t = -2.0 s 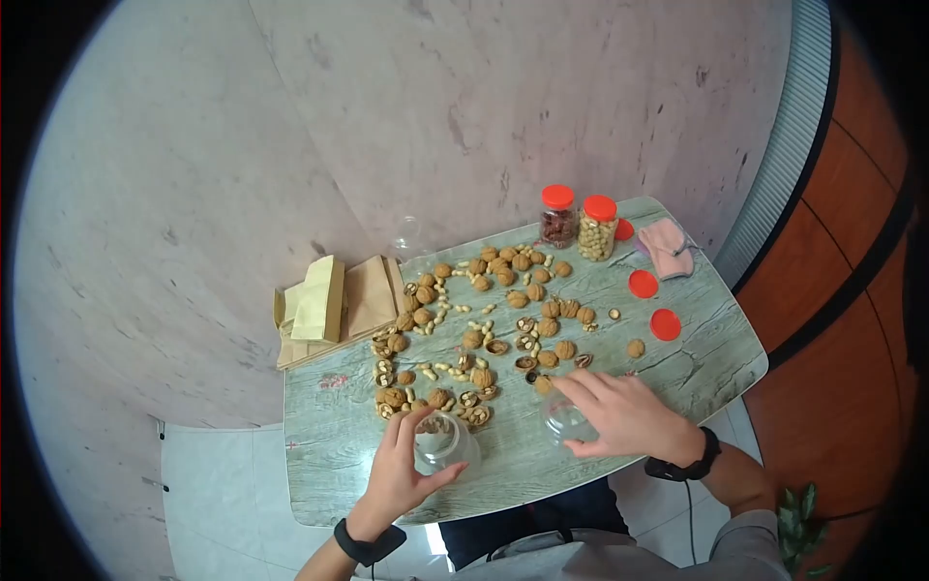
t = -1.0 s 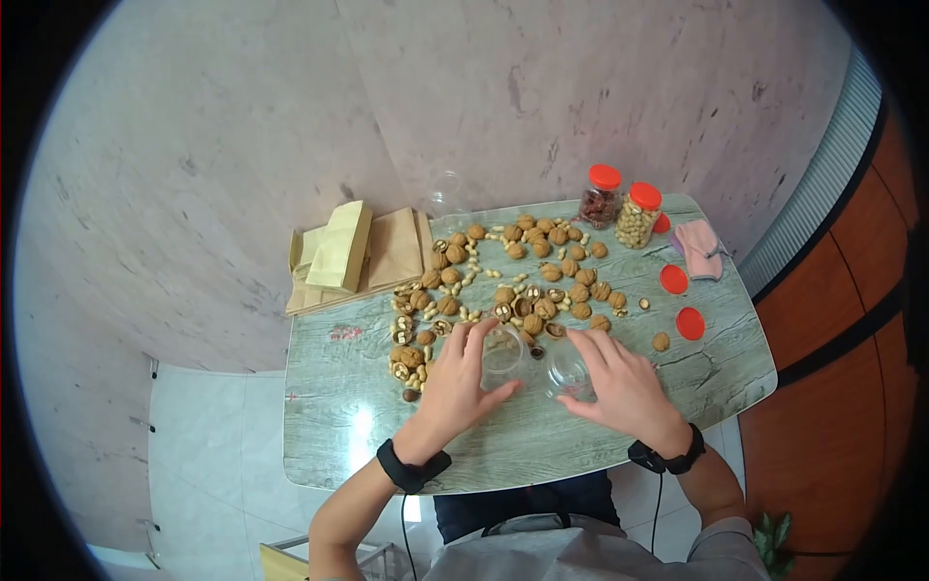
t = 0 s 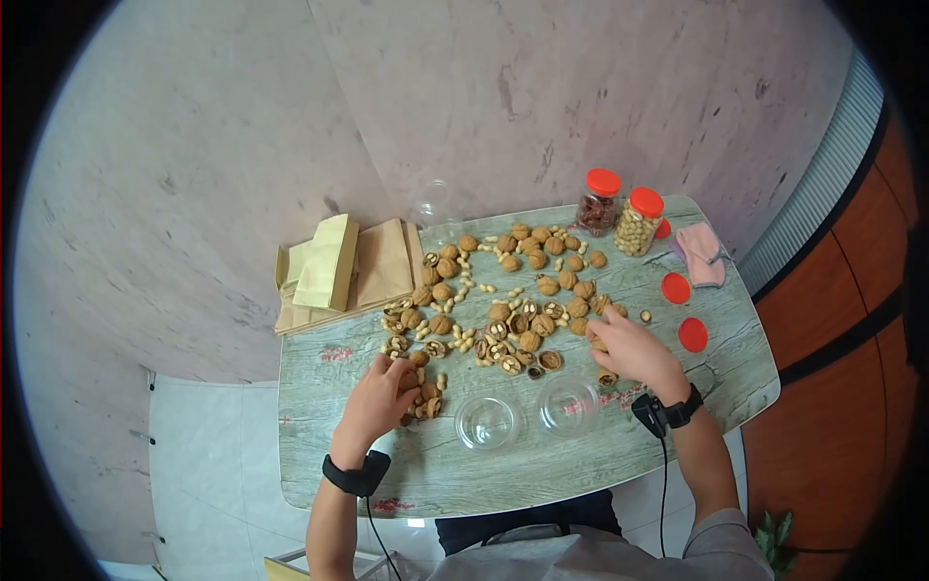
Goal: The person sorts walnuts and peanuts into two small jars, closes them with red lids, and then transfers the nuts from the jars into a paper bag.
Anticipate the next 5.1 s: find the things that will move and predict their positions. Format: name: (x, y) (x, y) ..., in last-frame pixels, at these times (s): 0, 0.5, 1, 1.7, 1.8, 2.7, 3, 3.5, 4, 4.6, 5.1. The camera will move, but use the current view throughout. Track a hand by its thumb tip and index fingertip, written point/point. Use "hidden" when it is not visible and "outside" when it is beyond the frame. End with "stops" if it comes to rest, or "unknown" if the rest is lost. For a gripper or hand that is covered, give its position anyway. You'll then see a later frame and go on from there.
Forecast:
clear plastic jar: (488, 421) (488, 421) (491, 418) (490, 350) (493, 349) (481, 347) stops
clear plastic jar: (568, 405) (568, 405) (565, 409) (542, 343) (540, 341) (540, 349) stops
whole walnut: (408, 381) (417, 372) (435, 365) (468, 353) (474, 351) (484, 363) (481, 359) (476, 372) stops
whole walnut: (598, 341) (594, 339) (580, 320) (558, 291) (553, 286) (541, 313) (531, 313) (534, 316) (537, 327) (542, 335) (542, 335)
handful of walnuts: hidden hidden hidden hidden hidden hidden hidden hidden (439, 295) (457, 315) (457, 319)
left hand: (415, 392)/(410, 369) (426, 384)/(420, 372) (507, 444)/(486, 428) (470, 340)/(471, 316) (480, 369)/(478, 336) (485, 378)/(484, 352) (480, 374)/(474, 355) (466, 363)/(476, 347) (443, 303)/(442, 284) (454, 318)/(460, 296) (454, 329)/(459, 303)
right hand: (594, 351)/(597, 338) (565, 343)/(585, 343) (568, 422)/(581, 399) (539, 335)/(555, 315) (544, 343)/(552, 318) (548, 354)/(552, 329) (538, 360)/(531, 331) (541, 352)/(545, 330) (539, 358)/(539, 335) (575, 266)/(575, 251) (577, 272)/(576, 255)

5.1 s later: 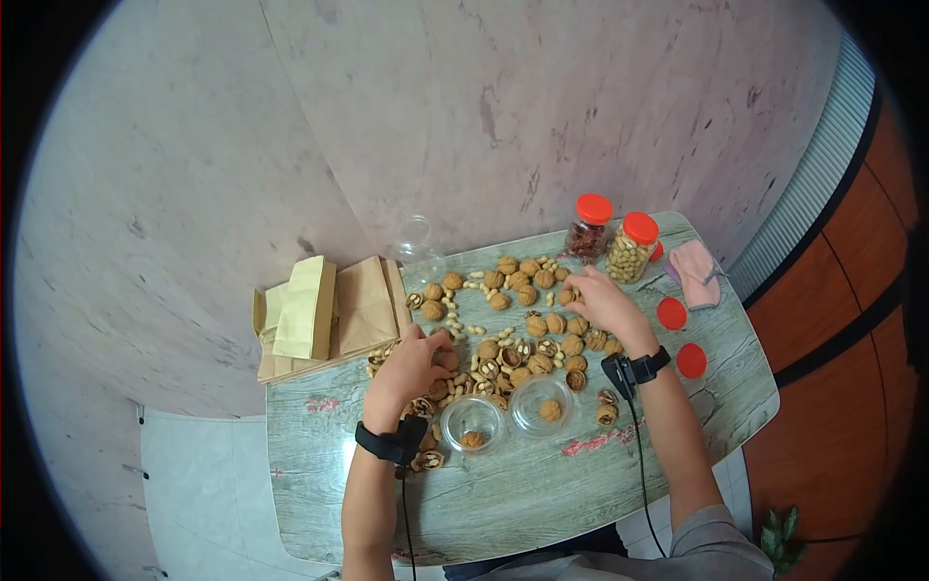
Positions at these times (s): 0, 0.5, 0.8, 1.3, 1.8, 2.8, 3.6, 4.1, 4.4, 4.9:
handful of walnuts: (446, 359) (463, 416) (477, 433) (485, 423) (473, 429) hidden hidden hidden hidden hidden
handful of walnuts: (566, 296) (553, 360) (572, 386) (538, 402) (538, 402) hidden hidden hidden hidden hidden
handful of walnuts: hidden hidden hidden (430, 309) (435, 304) (465, 430) (476, 422) stops
handful of walnuts: hidden hidden hidden (531, 276) (526, 292) (554, 399) (537, 408) stops
left hand: (444, 377)/(447, 348) (453, 429)/(462, 396) (463, 451)/(478, 411) (481, 438)/(493, 402) (444, 342)/(444, 299) (483, 461)/(463, 417) (483, 445)/(474, 421) (453, 434)/(453, 409) (423, 396)/(421, 371) (441, 297)/(443, 276)
right hand: (570, 306)/(568, 287) (563, 368)/(555, 341) (557, 409)/(544, 381) (551, 378)/(547, 355) (527, 314)/(519, 287) (564, 421)/(548, 396) (546, 423)/(530, 397) (553, 402)/(537, 382) (550, 336)/(543, 316) (518, 290)/(509, 273)

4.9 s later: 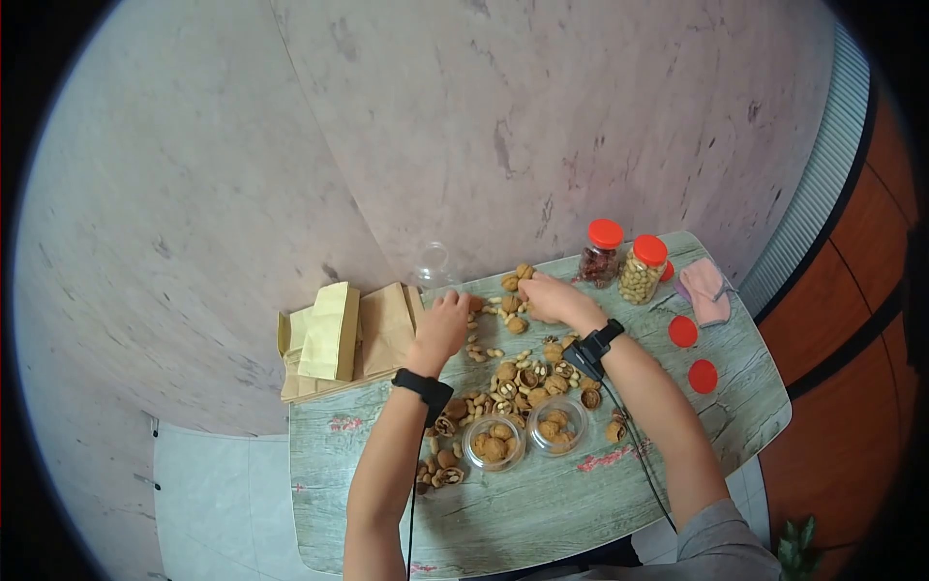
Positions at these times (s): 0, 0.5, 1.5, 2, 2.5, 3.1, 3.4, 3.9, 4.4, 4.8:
handful of walnuts: (467, 304) (469, 331) (476, 433) (473, 434) (482, 440) (495, 431) stops
handful of walnuts: (520, 304) (515, 319) (523, 287) (511, 317) (563, 352) (567, 414) stops
left hand: (461, 321)/(463, 302) (482, 313)/(472, 295) (482, 449)/(473, 421) (476, 450)/(472, 421) (490, 463)/(472, 436) (482, 448)/(493, 419) (490, 451)/(499, 419) (499, 455)/(504, 420) stops
right hand: (535, 314)/(526, 297) (515, 336)/(519, 317) (523, 301)/(527, 286) (507, 332)/(507, 314) (551, 374)/(547, 353) (565, 436)/(556, 411) (566, 438)/(557, 412) (568, 433)/(558, 410) (565, 437)/(555, 412) (566, 431)/(550, 409)

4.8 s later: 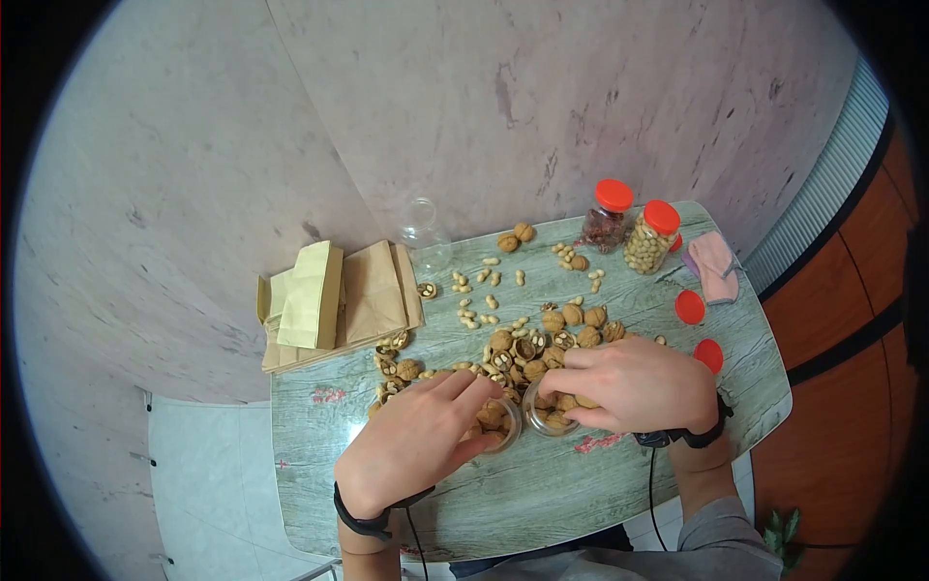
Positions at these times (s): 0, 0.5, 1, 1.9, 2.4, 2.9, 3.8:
handful of walnuts: hidden hidden (561, 319) (545, 333) (587, 365) (578, 392) (567, 393)
left hand: (493, 441)/(495, 397) (460, 417)/(446, 380) (399, 366)/(384, 351) (484, 362)/(505, 335) (466, 363)/(469, 340) (465, 427)/(476, 382) unknown
right hand: (569, 418)/(551, 391) (566, 421)/(552, 383) (591, 342)/(580, 305) (553, 349)/(535, 331) (587, 383)/(555, 367) (586, 411)/(546, 396) (558, 419)/(535, 393)

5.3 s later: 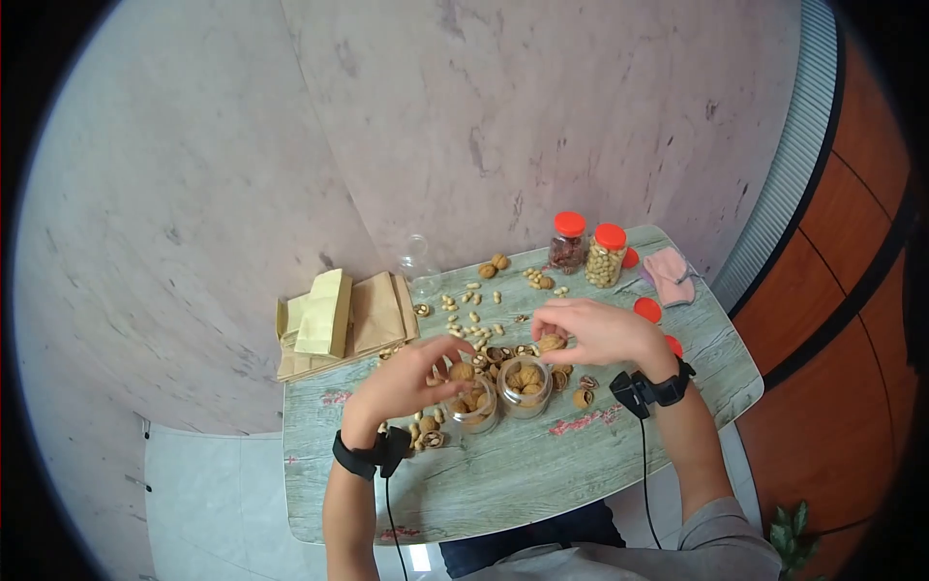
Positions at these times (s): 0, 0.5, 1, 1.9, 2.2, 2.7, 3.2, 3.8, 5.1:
handful of walnuts: (552, 343) (573, 344) (586, 345) hidden hidden hidden hidden hidden hidden
whole walnut: (462, 373) (463, 397) hidden hidden hidden hidden hidden hidden hidden
whole walnut: hidden hidden hidden (405, 374) (405, 365) (443, 378) (462, 394) hidden hidden
whole walnut: hidden hidden hidden (567, 353) (566, 330) (531, 366) (526, 371) hidden hidden
handful of walnuts: (493, 266) (493, 266) (493, 266) (493, 266) (493, 266) (493, 266) (493, 266) (480, 277) (522, 332)
left hand: (467, 386)/(469, 356) (450, 409)/(448, 384) (466, 398)/(464, 370) (401, 378)/(401, 365) (407, 369)/(405, 357) (448, 387)/(451, 364) (454, 410)/(468, 383) (404, 360)/(398, 333) (456, 390)/(463, 362)
right hand: (545, 361)/(546, 336) (523, 362)/(519, 335) (587, 362)/(580, 340) (573, 339)/(570, 335) (550, 335)/(549, 325) (528, 379)/(520, 361) (516, 329)/(517, 314) (487, 278)/(481, 270) (502, 354)/(500, 342)

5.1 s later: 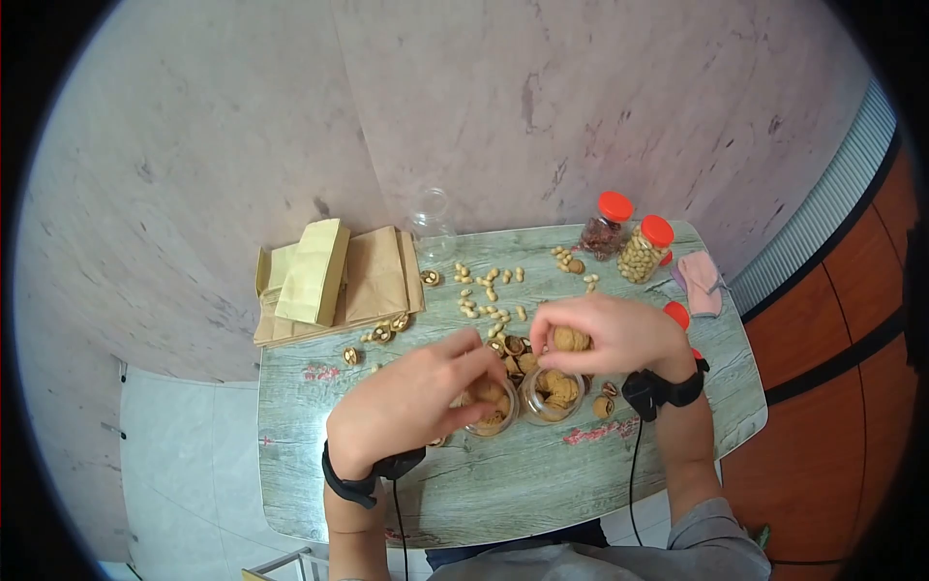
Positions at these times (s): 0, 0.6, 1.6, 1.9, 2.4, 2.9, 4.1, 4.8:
handful of walnuts: (569, 340) (555, 385) (555, 386) (555, 386) hidden hidden hidden hidden
handful of walnuts: hidden hidden hidden hidden hidden (547, 331) (525, 349) (568, 379)
left hand: (485, 408)/(498, 374) (492, 405)/(488, 366) (465, 393)/(463, 358) (430, 362)/(422, 332) (431, 356)/(421, 327) (451, 382)/(459, 352) (452, 358)/(457, 337) unknown
right hand: (546, 368)/(543, 351) (568, 394)/(557, 373) (581, 372)/(592, 350) (596, 345)/(600, 324) (581, 365)/(582, 343) (541, 347)/(532, 321) (531, 361)/(524, 338) (565, 398)/(552, 369)

